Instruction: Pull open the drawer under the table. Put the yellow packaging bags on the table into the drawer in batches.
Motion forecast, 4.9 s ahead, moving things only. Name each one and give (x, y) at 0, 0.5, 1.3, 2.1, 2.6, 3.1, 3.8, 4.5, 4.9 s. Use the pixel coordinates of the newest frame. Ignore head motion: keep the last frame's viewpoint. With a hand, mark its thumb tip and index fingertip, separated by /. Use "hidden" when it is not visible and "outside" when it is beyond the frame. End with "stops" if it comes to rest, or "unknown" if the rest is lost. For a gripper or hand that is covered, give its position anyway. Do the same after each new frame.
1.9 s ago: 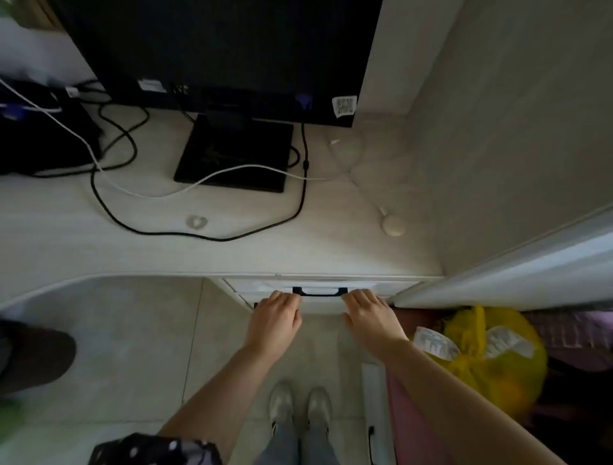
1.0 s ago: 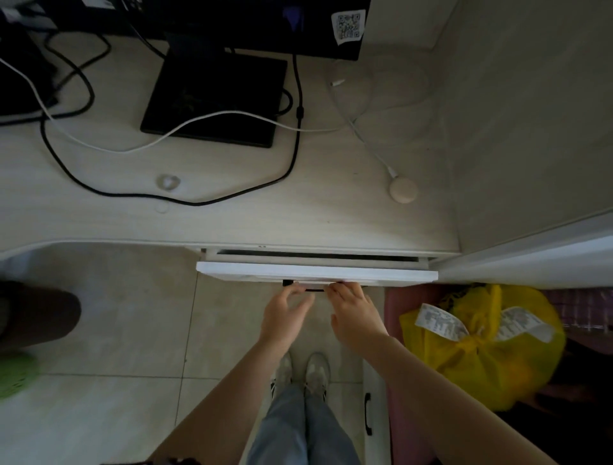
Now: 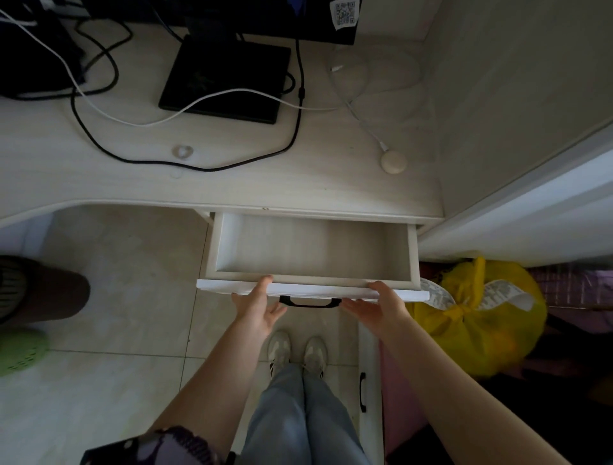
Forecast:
white drawer with black handle: (312, 255) (311, 287) (293, 308) (156, 328) hidden hidden hidden hidden hidden
left hand: (274, 277)/(247, 288) (268, 331)/(257, 332) (175, 370)/(175, 362) outside outside outside outside outside outside
right hand: (361, 284)/(363, 285) (363, 338)/(361, 338) (319, 340)/(316, 347) outside/(20, 325) outside outside outside outside outside

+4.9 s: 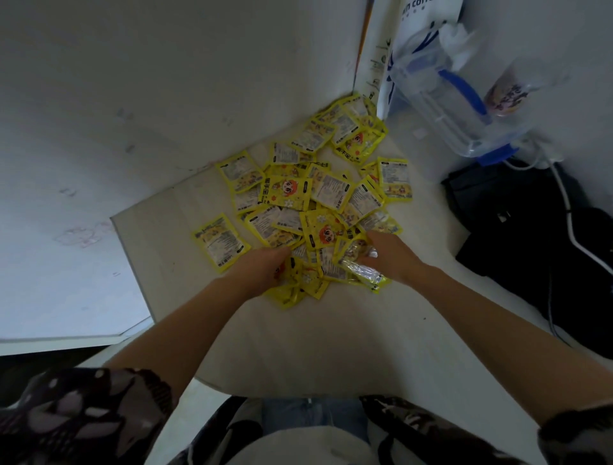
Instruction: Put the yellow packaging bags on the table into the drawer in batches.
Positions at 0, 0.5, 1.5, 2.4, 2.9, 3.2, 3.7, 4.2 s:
bunch of yellow snack packets: (285, 273) (285, 273) (226, 260) (219, 241) (220, 246) (220, 245) (255, 299) (301, 412)
bunch of yellow snack packets: (362, 264) (357, 260) (350, 246) (334, 185) (337, 186) (348, 189) (380, 259) (398, 427)
left hand: (281, 280)/(282, 261) (279, 282)/(287, 254) (230, 272)/(228, 258) (223, 234)/(210, 237) (223, 240)/(214, 240) (226, 240)/(213, 238) (255, 287)/(248, 282) (302, 396)/(291, 375)
right hand: (356, 261)/(363, 246) (353, 259)/(361, 244) (343, 245)/(350, 219) (326, 182)/(340, 162) (327, 181)/(342, 155) (341, 180)/(357, 163) (374, 245)/(384, 235) (395, 400)/(409, 389)

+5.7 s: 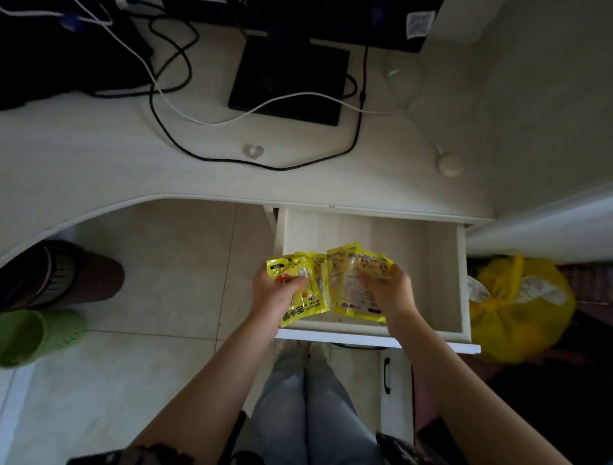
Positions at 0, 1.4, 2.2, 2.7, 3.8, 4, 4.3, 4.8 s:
bunch of yellow snack packets: (300, 286) (319, 287) (286, 297) hidden hidden hidden hidden hidden
bunch of yellow snack packets: (360, 282) (360, 288) (320, 303) hidden hidden hidden hidden hidden
left hand: (308, 281)/(294, 269) (308, 288)/(295, 267) (162, 331)/(165, 316) outside outside outside outside outside
right hand: (356, 272)/(370, 269) (373, 286)/(381, 279) (226, 303)/(220, 286) (40, 290)/(45, 271) outside outside outside outside

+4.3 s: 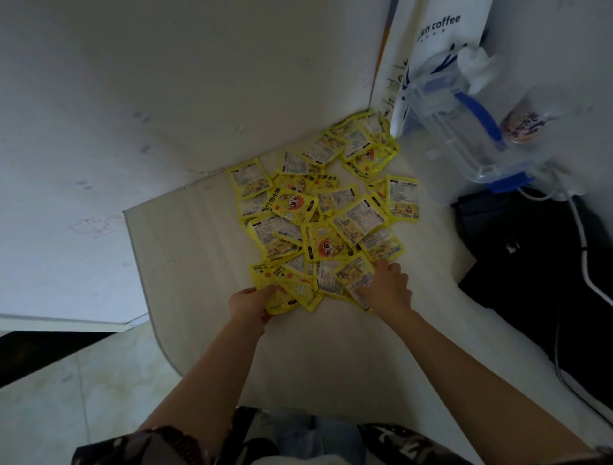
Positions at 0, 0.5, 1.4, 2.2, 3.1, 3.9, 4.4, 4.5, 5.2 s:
bunch of yellow snack packets: (276, 290) (244, 284) (264, 228) (264, 222) (254, 203) (294, 195) (295, 192) (294, 190) (298, 224)
bunch of yellow snack packets: (358, 280) (359, 280) (363, 231) (362, 207) (370, 213) (326, 243) (327, 241) (328, 239) (370, 268)
left hand: (281, 287)/(271, 290) (243, 288)/(240, 285) (267, 236)/(262, 234) (273, 233)/(266, 230) (260, 214)/(249, 201) (288, 205)/(294, 182) (286, 198)/(286, 176) (285, 198)/(285, 177) (290, 221)/(279, 212)
right hand: (356, 287)/(379, 268) (356, 285)/(369, 279) (362, 222)/(372, 230) (356, 201)/(375, 201) (370, 205)/(386, 202) (336, 243)/(324, 229) (334, 240)/(326, 226) (333, 239)/(328, 227) (372, 268)/(373, 250)

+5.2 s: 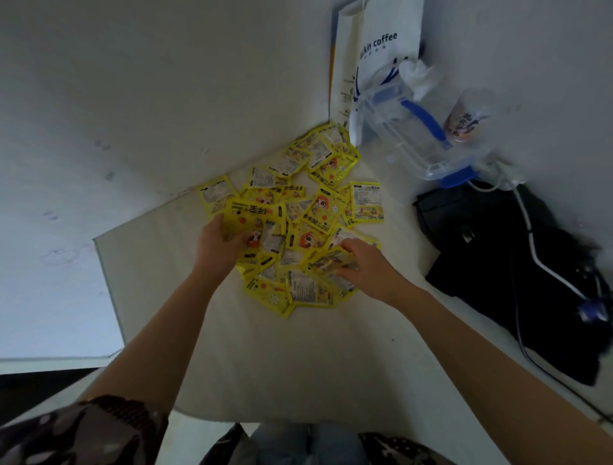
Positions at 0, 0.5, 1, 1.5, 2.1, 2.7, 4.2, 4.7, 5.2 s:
bunch of yellow snack packets: (255, 231) (268, 334) outside outside outside outside hidden outside hidden
bunch of yellow snack packets: (334, 268) (364, 338) outside outside outside outside outside outside hidden
left hand: (253, 231)/(243, 223) (275, 308)/(272, 297) (311, 451)/(312, 436) outside outside outside outside outside outside
right hand: (335, 268)/(335, 251) (371, 339)/(375, 323) outside outside outside outside outside outside outside

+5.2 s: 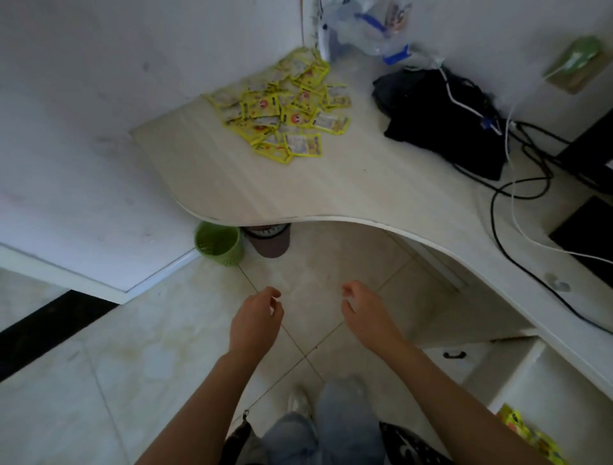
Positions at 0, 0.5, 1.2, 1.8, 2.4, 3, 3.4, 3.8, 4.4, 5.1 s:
bunch of yellow snack packets: hidden (253, 130) (253, 130) (253, 128) (257, 125) (233, 110) (256, 101) (263, 106) (263, 100) (231, 91)
bunch of yellow snack packets: (303, 145) (303, 145) (303, 145) (298, 147) (300, 149) (313, 136) (327, 120) (329, 123) (328, 125) (326, 117)
left hand: (278, 300)/(279, 292) (264, 209)/(264, 205) (250, 146)/(251, 147) (249, 128)/(241, 140) (254, 130)/(251, 129) (227, 113)/(220, 113) (257, 101)/(247, 92) (261, 104)/(259, 97) (260, 101)/(259, 91) (230, 96)/(229, 92)
right hand: (345, 299)/(343, 288) (321, 196)/(318, 190) (305, 133)/(306, 129) (299, 141)/(299, 127) (301, 144)/(301, 133) (305, 129)/(309, 123) (319, 113)/(327, 105) (324, 116)/(330, 110) (323, 119)/(325, 104) (318, 106)/(329, 97)

